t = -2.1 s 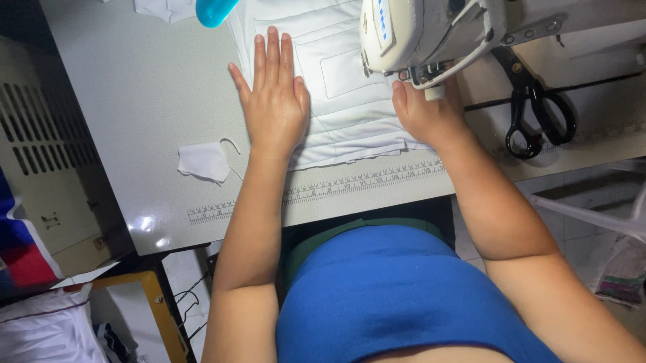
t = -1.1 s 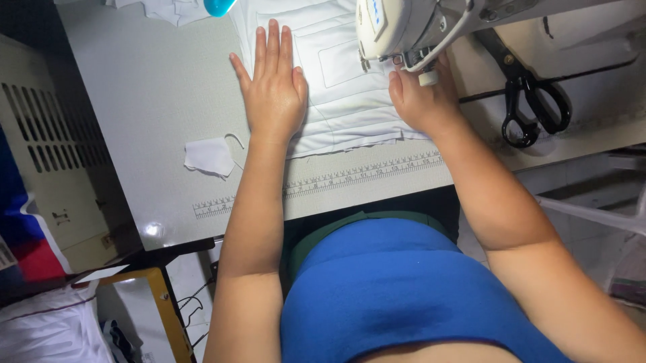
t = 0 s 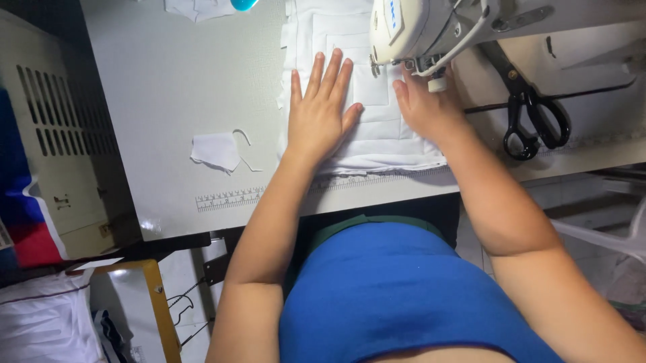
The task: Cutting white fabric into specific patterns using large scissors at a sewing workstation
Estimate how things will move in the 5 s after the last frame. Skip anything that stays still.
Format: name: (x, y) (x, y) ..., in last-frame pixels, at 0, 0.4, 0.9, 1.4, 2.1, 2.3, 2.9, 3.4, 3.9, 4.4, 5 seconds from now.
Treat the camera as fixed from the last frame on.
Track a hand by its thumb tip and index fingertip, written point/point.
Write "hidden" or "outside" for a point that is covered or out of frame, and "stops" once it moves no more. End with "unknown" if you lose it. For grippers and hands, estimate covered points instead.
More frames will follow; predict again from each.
left hand: (360, 105)/(349, 60) (361, 109)/(346, 65) (364, 111)/(344, 67) (364, 110)/(345, 66) (365, 111)/(345, 67) (364, 111)/(344, 68) (349, 94)/(332, 53) (342, 96)/(331, 52) (340, 99)/(331, 52) (339, 98)/(330, 50) (338, 89)/(328, 41)
right hand: (396, 82)/(400, 62) (396, 85)/(399, 65) (397, 84)/(397, 58) (399, 83)/(401, 65) (399, 81)/(400, 64) (398, 82)/(397, 58) (393, 90)/(396, 61) (395, 88)/(396, 64) (400, 86)/(399, 71) (400, 84)/(401, 70) (399, 77)/(406, 79)

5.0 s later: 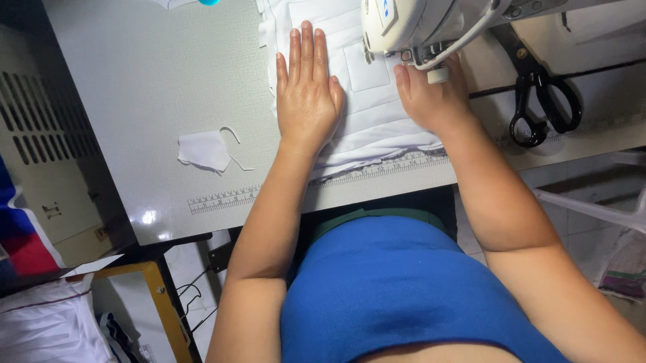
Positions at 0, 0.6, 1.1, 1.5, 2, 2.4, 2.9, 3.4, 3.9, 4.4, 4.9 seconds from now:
white quilted fabric square: (365, 69) (359, 51) (358, 48) (357, 46) (358, 42) (359, 54) (359, 50) (358, 51) (354, 51) stops
left hand: (332, 82)/(318, 31) (325, 60)/(313, 8) (324, 54)/(312, 3) (324, 54)/(313, 3) (325, 52)/(312, 2) (328, 60)/(333, 21) (335, 60)/(339, 20) (328, 73)/(322, 30) (312, 69)/(298, 30) (312, 75)/(296, 34) (316, 73)/(293, 30)
right hand: (398, 67)/(405, 68) (401, 61)/(400, 53) (395, 57)/(407, 50) (412, 47)/(402, 47) (452, 38)/(400, 47) (433, 62)/(430, 46) outside (400, 63)/(404, 36) (406, 65)/(406, 35) (404, 70)/(404, 43) (403, 70)/(401, 44)

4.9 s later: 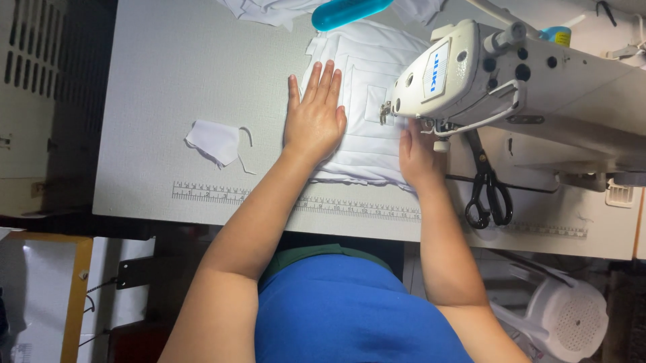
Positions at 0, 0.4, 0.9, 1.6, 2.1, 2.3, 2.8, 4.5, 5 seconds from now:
left hand: (342, 109)/(339, 70) (342, 108)/(339, 69) (342, 107)/(339, 68) (341, 106)/(338, 68) (342, 106)/(339, 67) (342, 106)/(338, 68) (342, 100)/(338, 61) (350, 97)/(352, 65) (349, 96)/(351, 64)

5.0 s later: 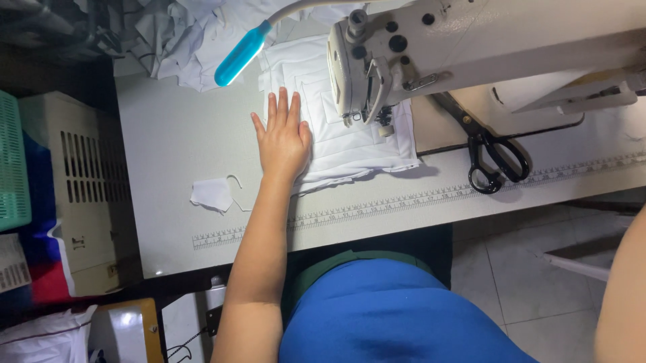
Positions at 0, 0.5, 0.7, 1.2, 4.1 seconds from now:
white quilted fabric square: (335, 113) (308, 134) (312, 140) (305, 148) (273, 158)
left hand: (303, 122)/(297, 95) (292, 159)/(273, 153) (302, 139)/(296, 123) (314, 148)/(309, 119) (237, 133)/(209, 104)

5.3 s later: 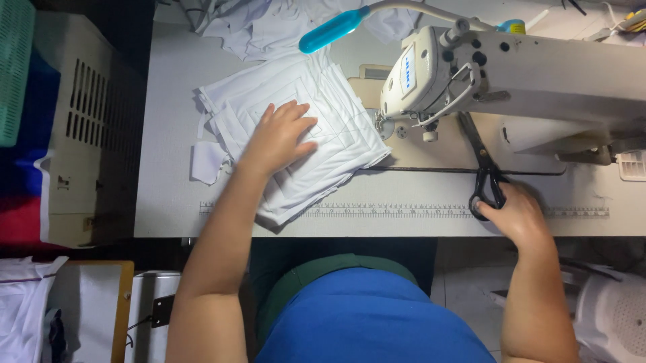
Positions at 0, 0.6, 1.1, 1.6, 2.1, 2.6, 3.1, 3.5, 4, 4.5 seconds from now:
white quilted fabric square: (295, 131) (293, 127) (289, 121) (290, 125) (291, 123) (294, 120) (296, 121) (297, 122) (302, 119) (299, 131)
large black scissors: (486, 164) (389, 225) (369, 204) (369, 190) (370, 188) (375, 195) (383, 190) (383, 190) (397, 199) (411, 223)
left hand: (314, 146)/(315, 122) (309, 133)/(310, 128) (308, 132)/(310, 130) (283, 117)/(295, 114) (284, 117)/(296, 113) (286, 118)/(297, 113) (282, 117)/(297, 112) (280, 116)/(297, 112) (287, 116)/(300, 116) (348, 167)/(329, 132)
right hand: (477, 201)/(491, 193) (407, 254)/(394, 252) (378, 221)/(374, 232) (373, 229)/(385, 208) (378, 228)/(387, 206) (379, 239)/(388, 216) (395, 230)/(405, 209) (395, 230)/(403, 204) (398, 243)/(406, 220) (414, 267)/(419, 245)

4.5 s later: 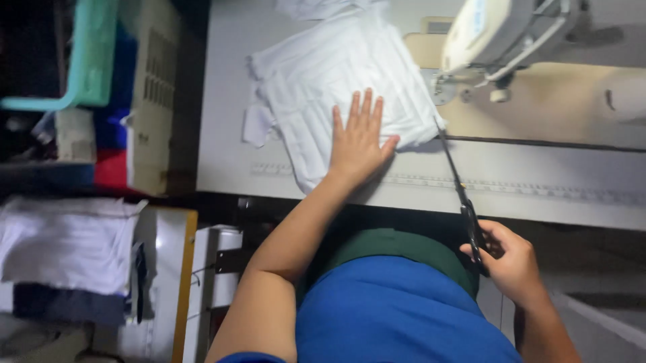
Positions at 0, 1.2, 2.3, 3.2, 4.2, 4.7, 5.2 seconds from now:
large black scissors: (465, 203) (452, 185) (448, 185) (454, 187) stops
small white fabric scrap: (256, 124) hidden (356, 39) (411, 17) stops
thin white fabric strip: hidden hidden hidden (256, 125) (253, 116) (252, 112) (254, 48)
left hand: (396, 136)/(379, 97) (262, 101)/(266, 75) (371, 7)/(370, 7) (347, 161)/(365, 143) (286, 57)/(288, 58) (257, 116)/(253, 103) (245, 52)/(247, 53)
right hand: (463, 250)/(471, 227) (460, 225)/(450, 206) (455, 228)/(454, 210) (459, 231)/(456, 209) (467, 228)/(457, 206) (463, 229)/(456, 205) (460, 230)/(454, 207)

